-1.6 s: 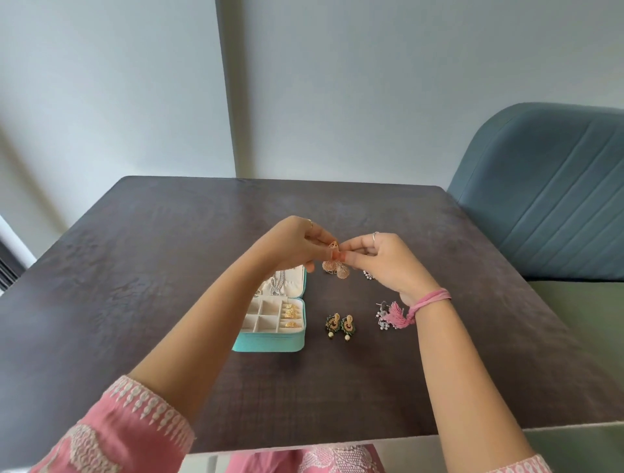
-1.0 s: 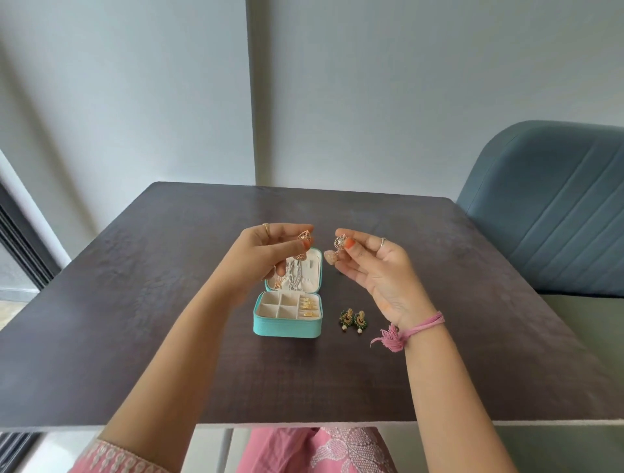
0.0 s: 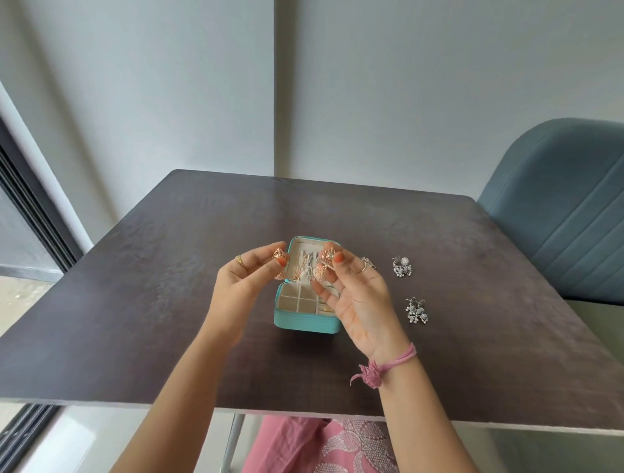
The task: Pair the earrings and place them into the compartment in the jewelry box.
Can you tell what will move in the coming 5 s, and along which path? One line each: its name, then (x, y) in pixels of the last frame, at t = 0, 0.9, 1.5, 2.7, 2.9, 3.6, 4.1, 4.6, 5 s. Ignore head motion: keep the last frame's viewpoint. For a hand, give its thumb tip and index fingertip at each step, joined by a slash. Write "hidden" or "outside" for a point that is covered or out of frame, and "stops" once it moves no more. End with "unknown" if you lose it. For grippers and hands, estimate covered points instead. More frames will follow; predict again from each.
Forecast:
rose-gold drop earring: (280, 263) (293, 324) hidden (293, 336) stops
rose-gold drop earring: (326, 264) (325, 300) (326, 301) (303, 310) (303, 310) (299, 313) (297, 312) (296, 315) (295, 317)
left hand: (281, 262)/(285, 248) (297, 317)/(296, 308) (298, 331)/(299, 324) (288, 309)/(296, 299) (297, 308)/(303, 295) (297, 307)/(298, 306) (297, 303)/(294, 295) stops
right hand: (333, 257)/(322, 249) (334, 292)/(322, 281) (333, 292)/(323, 280) (309, 300)/(305, 291) (309, 300)/(304, 292) (308, 300)/(303, 287) (297, 314)/(294, 293) stops

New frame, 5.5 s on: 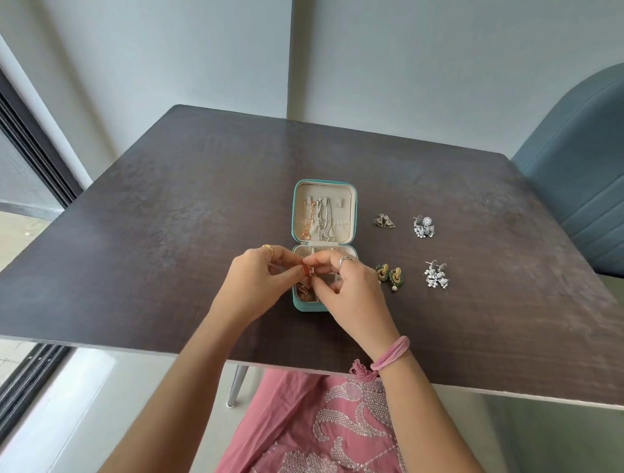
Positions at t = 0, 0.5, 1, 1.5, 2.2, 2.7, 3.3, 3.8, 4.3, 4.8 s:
green and gold pearl earring: (382, 273) (382, 273) (382, 273) (382, 273) (383, 278) (387, 267) (352, 269) (335, 293) (331, 296) (330, 295)
green and gold pearl earring: (396, 278) (396, 278) (396, 278) (396, 278) (396, 279) (407, 267) (402, 252) (393, 261) (386, 264) (351, 280)
left hand: (306, 266)/(306, 264) (291, 273)/(297, 275) (287, 261)/(295, 261) (355, 254)/(364, 254) (378, 260)/(379, 263) (393, 255)/(398, 257) (351, 260)/(349, 255) (331, 285)/(333, 283) (326, 280)/(332, 282) (327, 261)/(324, 260)
right hand: (313, 276)/(304, 260) (314, 289)/(298, 265) (339, 266)/(335, 245) (420, 255)/(413, 237) (398, 270)/(396, 263) (401, 267)/(402, 257) (399, 248)/(400, 234) (389, 257)/(390, 242) (379, 260)/(380, 246) (346, 278)/(345, 263)

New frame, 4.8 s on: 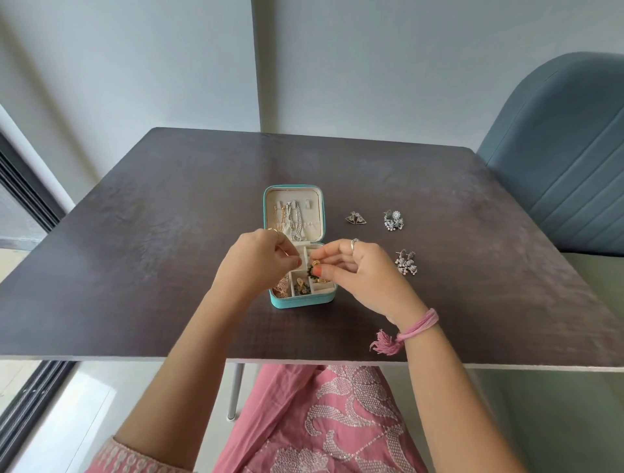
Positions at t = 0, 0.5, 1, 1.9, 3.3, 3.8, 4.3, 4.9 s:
green and gold pearl earring: (314, 270) (303, 283) (303, 284) hidden hidden (303, 285) stops
silver dangling charm earring: (401, 262) (401, 262) (401, 262) (401, 262) (395, 235) (328, 221) (280, 246) (274, 257)
silver dangling charm earring: (410, 263) (410, 263) (410, 263) (410, 263) (408, 226) (363, 224) (313, 222) (297, 222)
left hand: (298, 258)/(296, 257) (279, 243)/(275, 244) (279, 244)/(275, 246) (358, 242)/(360, 243) (400, 218)/(405, 217) (325, 197)/(335, 192) (276, 221)/(278, 215) (272, 243)/(276, 242)
right hand: (314, 271)/(312, 257) (303, 282)/(297, 271) (303, 275)/(295, 269) (418, 237)/(416, 229) (416, 214)/(412, 205) (366, 202)/(362, 193) (316, 204)/(311, 196) (304, 204)/(299, 196)

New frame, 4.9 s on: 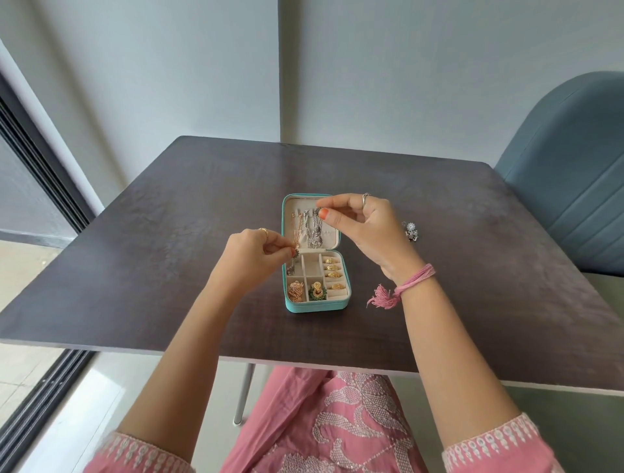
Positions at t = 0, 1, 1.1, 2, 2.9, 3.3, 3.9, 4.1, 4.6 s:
silver dangling charm earring: (316, 229) (293, 257) (293, 260) (294, 267) stops
small triangular earring: (367, 228) (367, 228) (367, 228) (367, 228) (367, 228) (367, 228) (367, 227) (370, 226) (382, 200)
small triangular earring: (375, 229) (375, 229) (375, 229) (375, 229) (375, 229) (375, 229) (375, 228) (377, 226) (392, 198)
left hand: (290, 249)/(293, 248) (253, 240)/(258, 237) (254, 241)/(258, 238) (253, 238)/(258, 235) (367, 204)/(367, 209) (369, 219)/(364, 223) (363, 217)/(363, 217) (366, 210)/(367, 213) (382, 193)/(386, 198)
right hand: (323, 212)/(318, 204) (296, 238)/(291, 232) (293, 241)/(290, 236) (327, 227)/(320, 224) (391, 224)/(385, 223) (377, 219)/(373, 221) (380, 220)/(372, 226) (381, 217)/(373, 221) (389, 194)/(386, 191)

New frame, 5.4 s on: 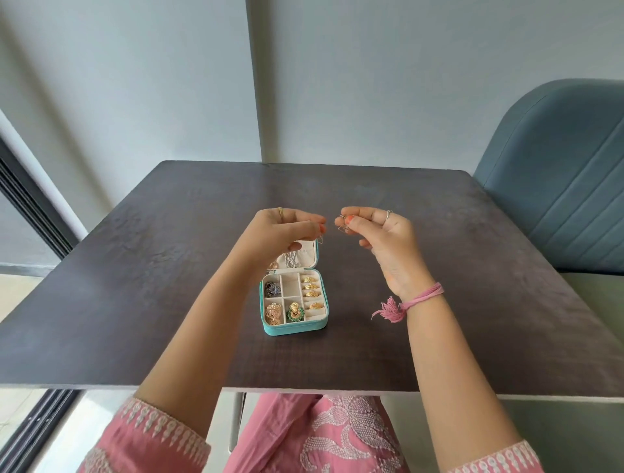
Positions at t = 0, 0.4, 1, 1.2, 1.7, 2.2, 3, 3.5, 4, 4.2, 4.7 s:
small triangular earring: (321, 235) (299, 267) (295, 279) (294, 283) (291, 292) (291, 292) (291, 292) hidden hidden hidden hidden
small triangular earring: (344, 227) (333, 240) (319, 255) (315, 263) (308, 270) (292, 285) stops
left hand: (321, 229)/(326, 225) (302, 259)/(304, 253) (288, 285)/(291, 283) (291, 284)/(290, 280) (274, 246)/(273, 250) (232, 251)/(236, 252) (226, 251)/(230, 252) (267, 233)/(272, 234) (370, 222)/(370, 227) (378, 225)/(380, 230) (386, 237)/(384, 238)
right hand: (350, 218)/(342, 211) (337, 230)/(332, 223) (323, 250)/(317, 243) (315, 258)/(312, 251) (311, 265)/(306, 257) (290, 273)/(286, 270) (308, 256)/(308, 252) (391, 232)/(394, 227) (407, 231)/(408, 227) (400, 234)/(399, 233) (392, 235)/(390, 235)

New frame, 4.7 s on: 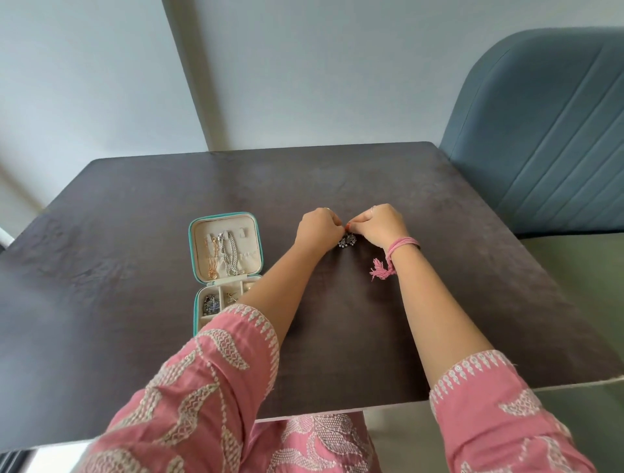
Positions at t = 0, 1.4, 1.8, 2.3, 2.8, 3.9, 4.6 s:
silver round-top beaded earring: (342, 241) (257, 230) (222, 268) (224, 299) (231, 301) stops
silver round-top beaded earring: (351, 237) (320, 218) (288, 235) (273, 242) (262, 251) (227, 301) (227, 301)
left hand: (343, 227)/(342, 228) (263, 204)/(263, 199) (226, 246)/(225, 238) (227, 279)/(225, 274) (214, 269)/(219, 268) (160, 271)/(168, 267) (161, 271)/(169, 268)
right hand: (349, 224)/(348, 223) (324, 186)/(318, 180) (293, 204)/(288, 195) (277, 212)/(271, 201) (268, 223)/(261, 214) (227, 276)/(223, 272) (233, 259)/(227, 259)

